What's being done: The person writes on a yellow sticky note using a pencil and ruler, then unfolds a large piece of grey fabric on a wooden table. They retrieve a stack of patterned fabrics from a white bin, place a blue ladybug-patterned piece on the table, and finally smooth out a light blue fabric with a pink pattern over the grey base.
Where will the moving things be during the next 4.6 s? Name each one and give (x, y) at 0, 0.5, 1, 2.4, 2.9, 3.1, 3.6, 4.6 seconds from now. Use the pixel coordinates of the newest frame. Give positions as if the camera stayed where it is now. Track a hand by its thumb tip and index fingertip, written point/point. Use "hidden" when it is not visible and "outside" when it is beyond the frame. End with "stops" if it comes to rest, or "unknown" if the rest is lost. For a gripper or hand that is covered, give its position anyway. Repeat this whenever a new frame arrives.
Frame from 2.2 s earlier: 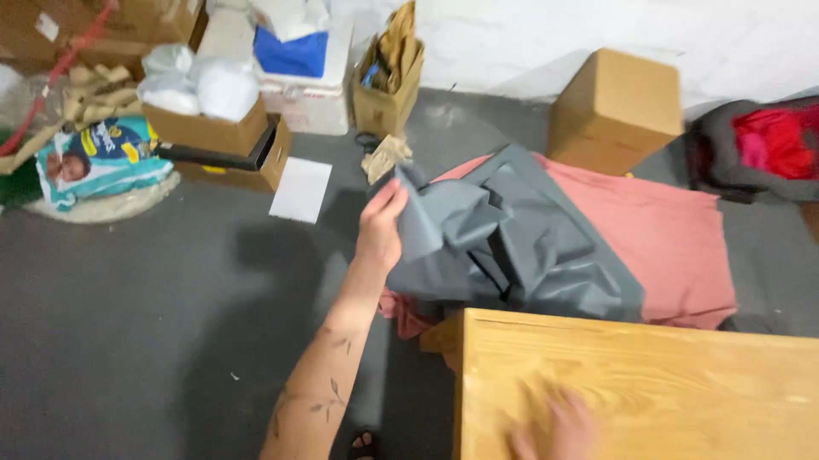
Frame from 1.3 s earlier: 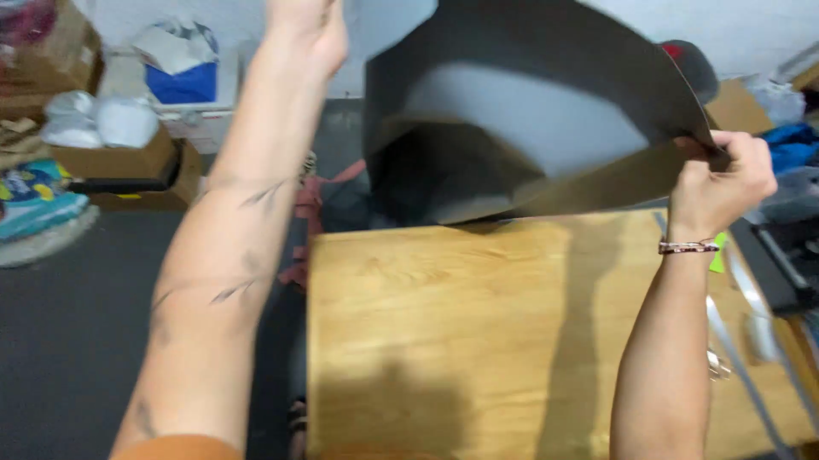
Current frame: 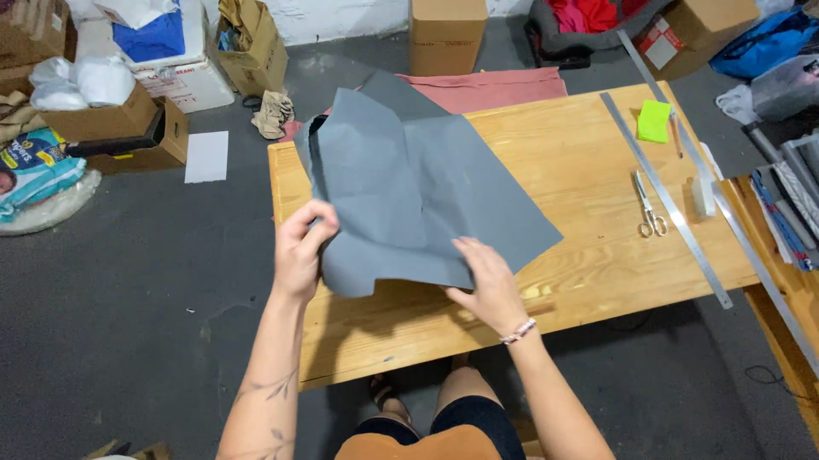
large grey fabric sheet: (416, 192) (402, 220) (408, 225) (405, 180) (440, 184) (432, 213) (418, 215) (427, 214)
left hand: (333, 223)/(330, 225) (320, 286)/(308, 282) unknown
right hand: (451, 292)/(454, 243) (497, 165)/(500, 166) (452, 115)/(472, 115) (504, 93)/(510, 95) (588, 103)/(604, 106) (569, 141)/(578, 141) (543, 158)/(552, 148) (553, 284)/(572, 261)

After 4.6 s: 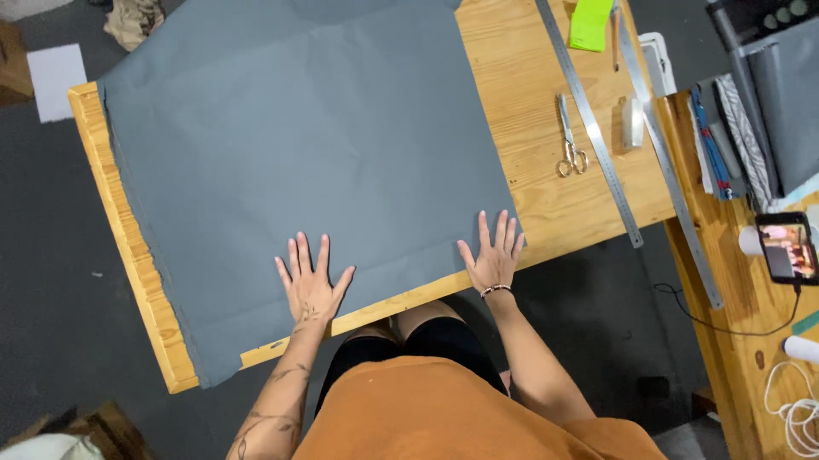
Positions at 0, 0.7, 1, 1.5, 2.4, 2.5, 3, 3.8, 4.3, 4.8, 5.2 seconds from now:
stack of grey and patterned fabrics: (774, 121) (774, 121) (774, 121) (774, 121) (774, 121) (774, 121) (774, 121) (774, 121) (774, 121) outside (804, 109)
left hand: (353, 268)/(326, 235) (343, 304)/(317, 271) (342, 303)/(318, 271) (348, 306)/(318, 271) (318, 304)/(284, 280) (309, 299)/(273, 279) (386, 253)/(361, 218) (460, 240)/(460, 187) stops
right hand: (460, 242)/(482, 213) (462, 244)/(483, 216) (464, 243)/(483, 215) (459, 248)/(483, 216) (459, 251)/(484, 218) (459, 251)/(484, 219) (461, 254)/(485, 222) (630, 182)/(621, 180) (706, 137)/(771, 93) (785, 124)/outside (705, 139)/(769, 101)

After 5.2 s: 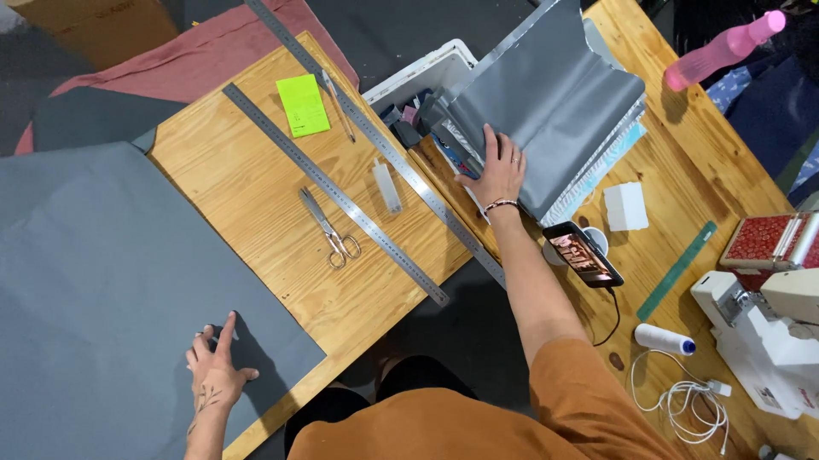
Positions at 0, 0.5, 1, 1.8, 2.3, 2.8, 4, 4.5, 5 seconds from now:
large grey fabric sheet: (109, 300) (109, 300) (104, 297) (71, 318) (56, 348) (103, 308) stops
metal scissors: (331, 233) (331, 233) (331, 233) (331, 233) (322, 231) (226, 303) (207, 293) stops
blue ladybug fabric: (458, 156) (457, 139) (472, 143) (482, 182) stops
stack of grey and patterned fabrics: (544, 109) (549, 108) (556, 112) (529, 138) (529, 138) (529, 138) (529, 138) (529, 138) (551, 129)
left hand: (253, 372)/(231, 315) (252, 373)/(232, 317) (257, 337)/(231, 313) (254, 330)/(196, 303) (272, 360)/(206, 329) (259, 370)/(215, 334) (233, 357)/(200, 333) (236, 353)/(207, 329) (395, 242)/(385, 219)
right hand: (457, 177)/(487, 128) (480, 163)/(496, 130) (487, 155)/(504, 134) (355, 241)/(357, 229) (316, 249)/(328, 227) (236, 312)/(234, 301) (278, 323)/(270, 302) (294, 315)/(286, 294) (464, 196)/(483, 173)

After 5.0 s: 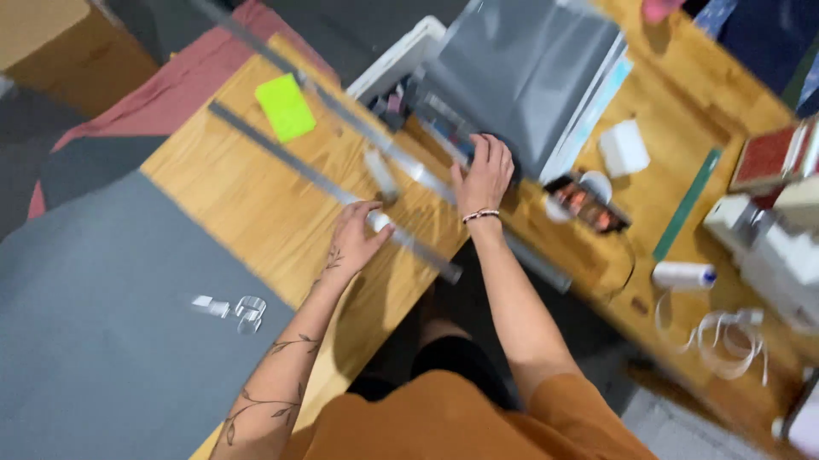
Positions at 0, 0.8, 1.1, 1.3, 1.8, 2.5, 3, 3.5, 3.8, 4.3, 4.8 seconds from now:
blue ladybug fabric: (445, 134) (445, 134) (445, 134) (445, 134) (445, 134) (445, 134) (468, 113) (485, 124) (486, 132) (487, 84) (483, 86)
pink ladybug fabric: hidden hidden hidden hidden hidden hidden hidden hidden hidden (480, 32) (464, 58)
stack of grey and patterned fabrics: (525, 83) (569, 46) (570, 46) (567, 50) (568, 35) (563, 33) (561, 41) (550, 45) (547, 41) (554, 45) (568, 41)
left hand: (394, 226)/(381, 205) (457, 67)/(461, 62) (448, 94)/(433, 89) (457, 86)/(443, 83) (495, 25)/(503, 52) (493, 38)/(481, 63) (433, 118)/(417, 106) (472, 98)/(468, 96) (463, 112)/(463, 110) (483, 103)/(483, 103) (483, 121)/(479, 135)
right hand: (454, 168)/(467, 141) (530, 102)/(544, 88) (573, 76)/(582, 68) (560, 88)/(572, 81) (507, 85)/(527, 74) (497, 94)/(517, 71) (505, 102)/(521, 77) (479, 107)/(511, 76) (473, 110)/(507, 64) (507, 96)/(521, 75) (539, 96)/(553, 79)

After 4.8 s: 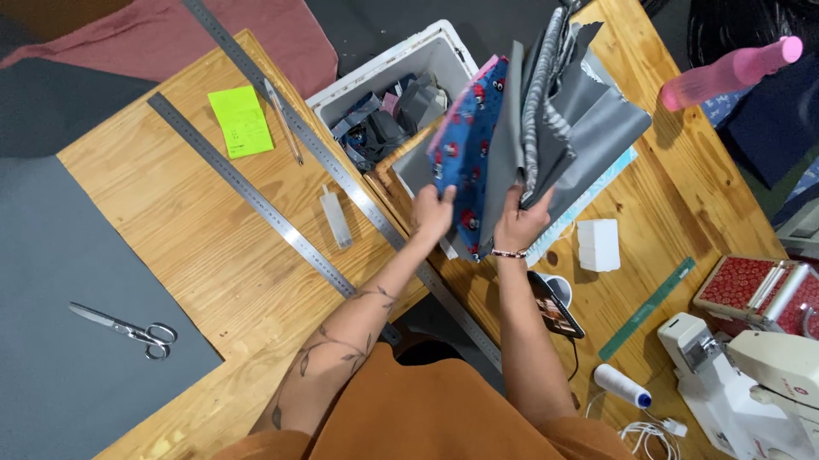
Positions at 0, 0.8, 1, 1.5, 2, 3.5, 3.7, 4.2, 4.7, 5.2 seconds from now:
blue ladybug fabric: (467, 153) (357, 147) (261, 171) (172, 291) (185, 331) (204, 358) (208, 361) (213, 362) (226, 365) (234, 366)
pink ladybug fabric: (454, 115) (262, 78) (138, 54) (99, 143) (121, 174) (181, 195) (182, 201) (192, 202) (210, 206) (232, 210)
black smartphone: (555, 307) (555, 307) (555, 307) (555, 307) (564, 359) (551, 327) (560, 332) (562, 325) (557, 310) (554, 306)
stack of grey and patterned fabrics: (569, 128) (548, 147) (509, 178) stops
left hand: (459, 189)/(453, 199) (322, 156)/(319, 145) (228, 192)/(222, 169) (98, 322)/(108, 261) (91, 363)/(101, 295) (139, 376)/(147, 312) (147, 377)/(159, 311) (153, 373)/(165, 312) (165, 375)/(177, 315) (183, 368)/(195, 322)
right hand: (522, 185)/(541, 172) (447, 190)/(465, 163) (414, 204)/(444, 168) (585, 312)/(578, 299) (579, 347)/(574, 333) (591, 321)/(570, 288) (595, 320)/(579, 298) (587, 338)/(587, 333) (588, 327)/(584, 323) (583, 316)/(605, 298)

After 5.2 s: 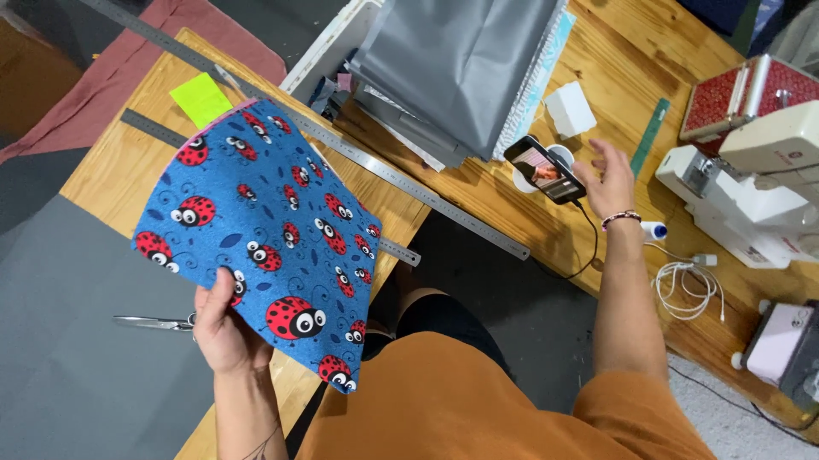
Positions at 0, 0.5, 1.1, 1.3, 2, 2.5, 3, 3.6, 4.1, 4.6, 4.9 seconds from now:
blue ladybug fabric: (262, 236) (274, 244) (214, 324) (156, 393) (213, 335) (221, 333) (169, 381) outside stops
pink ladybug fabric: (218, 121) (301, 111) (234, 210) (180, 274) (331, 277) (347, 280) (273, 278) (247, 294) (286, 306) (315, 312) (314, 282)
left hand: (224, 269)/(223, 239) (206, 265)/(194, 243) (166, 353)/(158, 355) (110, 404)/(84, 392) (265, 393)/(251, 375) (185, 372)/(175, 375) (102, 448)/(96, 448) (168, 335)/(150, 332) (173, 336)/(178, 323) (226, 325)/(222, 315) (174, 299)/(143, 281)
right hand: (570, 163)/(586, 140) (368, 184)/(375, 152) (308, 244)/(309, 239) (302, 260)/(302, 253) (310, 290)/(316, 287) (317, 284)/(318, 268) (314, 270)/(319, 264) (291, 248)/(278, 229) (306, 230)/(306, 232) (329, 255)/(330, 218) (360, 247)/(354, 229)

